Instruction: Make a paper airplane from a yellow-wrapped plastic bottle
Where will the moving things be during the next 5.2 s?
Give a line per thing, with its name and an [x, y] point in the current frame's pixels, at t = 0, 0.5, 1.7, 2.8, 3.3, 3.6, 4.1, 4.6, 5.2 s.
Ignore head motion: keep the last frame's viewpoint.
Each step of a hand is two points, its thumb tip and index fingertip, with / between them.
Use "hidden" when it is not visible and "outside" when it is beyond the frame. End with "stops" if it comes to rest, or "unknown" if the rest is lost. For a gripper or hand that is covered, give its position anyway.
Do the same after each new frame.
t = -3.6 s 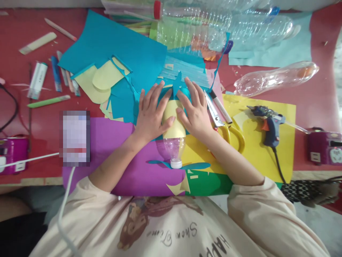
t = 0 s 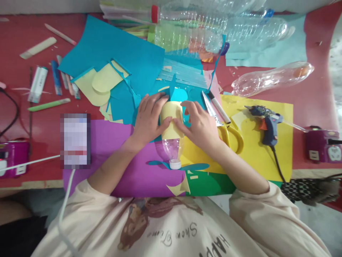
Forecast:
yellow-wrapped plastic bottle with blue tail: [172, 126] [172, 116] [168, 100] [167, 96] stops
yellow paper wing with blue edge: [108, 77] [109, 76] [136, 95] [169, 143] [162, 137] [166, 141] [167, 139] [167, 136] [168, 141]
dark blue hot glue gun: [268, 121] [268, 121] [268, 121] [268, 121] [268, 121] [272, 119] [257, 115] [207, 139] [196, 147]
left hand: [173, 118]/[172, 99] [116, 92]/[119, 88] [130, 89]/[120, 84] [176, 129]/[167, 135] [164, 123]/[151, 136] [169, 128]/[155, 138] [166, 128]/[168, 134] [163, 126]/[170, 119] [159, 130]/[175, 119]
right hand: [171, 120]/[177, 107] [169, 120]/[180, 95] [169, 114]/[177, 96] [186, 126]/[179, 125] [258, 134]/[278, 137] [258, 130]/[267, 131] [256, 125]/[244, 123] [209, 140]/[198, 147] [182, 155]/[187, 159]

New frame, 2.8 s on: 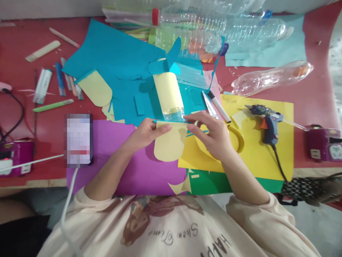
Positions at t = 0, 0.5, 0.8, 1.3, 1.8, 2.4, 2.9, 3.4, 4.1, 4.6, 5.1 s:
yellow paper wing with blue edge: [170, 141] [163, 136] [167, 139] [168, 137] [168, 134] [169, 139] stops
dark blue hot glue gun: [268, 121] [268, 121] [271, 117] [255, 112] [206, 135] [196, 144] [197, 144] [197, 144] [200, 142] [203, 141] [207, 139]
left hand: [177, 128]/[168, 134] [165, 123]/[152, 135] [170, 127]/[156, 138] [167, 127]/[169, 133] [165, 125]/[171, 118] [160, 130]/[176, 118] [159, 129]/[176, 118] [158, 130]/[175, 118] [159, 129]/[174, 120] [165, 128]/[175, 121] [168, 129]/[176, 119]
right hand: [187, 125]/[180, 124] [259, 133]/[279, 135] [258, 129]/[267, 130] [256, 124]/[244, 122] [209, 139]/[199, 146] [183, 154]/[188, 158] [184, 153]/[189, 158] [184, 153]/[191, 160] [187, 151]/[195, 160] [188, 150]/[195, 158] [192, 148]/[198, 155]

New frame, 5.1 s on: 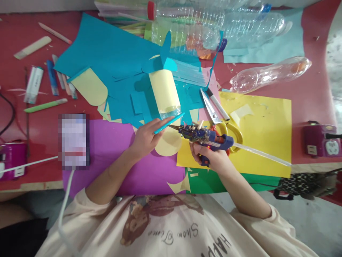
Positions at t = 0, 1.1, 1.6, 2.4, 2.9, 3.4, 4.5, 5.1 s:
yellow-wrapped plastic bottle with blue tail: [164, 94] [164, 94] [164, 94] [164, 94] [164, 94] [164, 94] [169, 100] [176, 122]
yellow paper wing with blue edge: [168, 138] [167, 138] [168, 138] [168, 138] [168, 138] [158, 127] [133, 114] [136, 126]
dark blue hot glue gun: [206, 138] [211, 134] [215, 132] [216, 131] [222, 126] [279, 127] [272, 130] [272, 130]
left hand: [165, 128]/[174, 118] [165, 129]/[175, 118] [165, 129]/[175, 119] [165, 129]/[174, 118] [166, 130]/[174, 125] [158, 117]/[155, 122] [128, 98]/[124, 107] [136, 111]/[138, 114]
right hand: [191, 147]/[197, 154] [198, 142]/[203, 148] [201, 140]/[205, 146] [203, 138]/[208, 145] [216, 133]/[212, 134] [284, 127]/[275, 133] [176, 138]/[173, 139] [181, 165]/[175, 161]

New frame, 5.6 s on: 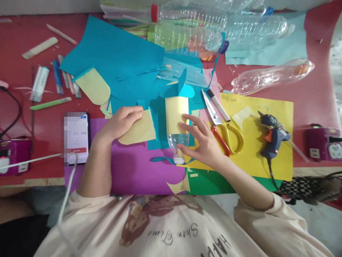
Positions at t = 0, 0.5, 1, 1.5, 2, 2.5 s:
yellow paper wing with blue edge: [138, 128] [146, 120] [150, 120] stops
left hand: [142, 114]/[139, 120] [151, 107]/[146, 113] [154, 106]/[147, 113] [154, 107]/[149, 114] stops

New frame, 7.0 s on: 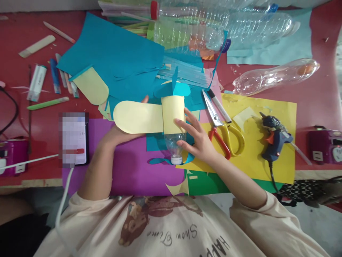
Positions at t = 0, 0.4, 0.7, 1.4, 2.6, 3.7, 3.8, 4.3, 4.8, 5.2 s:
yellow-wrapped plastic bottle with blue tail: [174, 121] [174, 120] [174, 119] [170, 103] [145, 76] stops
yellow paper wing with blue edge: [138, 118] [140, 118] [140, 116] [134, 95] [118, 83] stops
yellow paper wing with blue edge: [91, 86] [91, 83] [90, 82] [163, 109] [188, 124] [167, 137] stops
dark blue hot glue gun: [276, 133] [276, 133] [276, 133] [276, 133] [276, 133] [276, 133] [276, 133] [278, 133] [246, 133] [197, 142]
left hand: [151, 127]/[148, 101] [116, 102]/[114, 95] [114, 101]/[110, 91] [163, 146]/[171, 124] [157, 137]/[162, 117] [171, 128]/[176, 130] [171, 128]/[176, 130] [172, 129]/[178, 128] [170, 127]/[172, 135] [165, 126]/[172, 125]
right hand: [176, 142]/[172, 120] [178, 141]/[174, 118] [179, 138]/[175, 119] [181, 133]/[166, 123] [194, 122]/[185, 110] [275, 134]/[280, 142] [275, 136]/[283, 146] [265, 141]/[277, 147] [242, 143]/[234, 139] [184, 155]/[183, 154]

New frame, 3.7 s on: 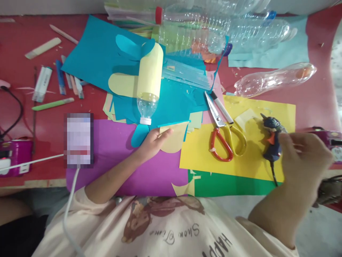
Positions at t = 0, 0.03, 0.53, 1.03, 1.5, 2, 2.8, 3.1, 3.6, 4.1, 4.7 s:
dark blue hot glue gun: [274, 134] [274, 134] [280, 133] [252, 132] [204, 142] [201, 142] [201, 142] [203, 143] [205, 141] [208, 140] [211, 138]
left hand: [177, 128]/[180, 131] [176, 128]/[180, 130] [178, 129]/[181, 129] [174, 127]/[175, 135] [169, 126]/[175, 125] [169, 128]/[177, 123] [170, 128]/[178, 125] [170, 128]/[178, 124] [170, 127]/[176, 124] stops
right hand: [276, 134]/[281, 142] [276, 137]/[284, 146] [266, 142]/[278, 148] [245, 143]/[237, 140] [189, 155]/[187, 154] [187, 154]/[190, 158] [188, 153]/[191, 158] [189, 153]/[191, 157] [191, 151]/[194, 157] [193, 151]/[196, 153] [196, 149]/[199, 152]

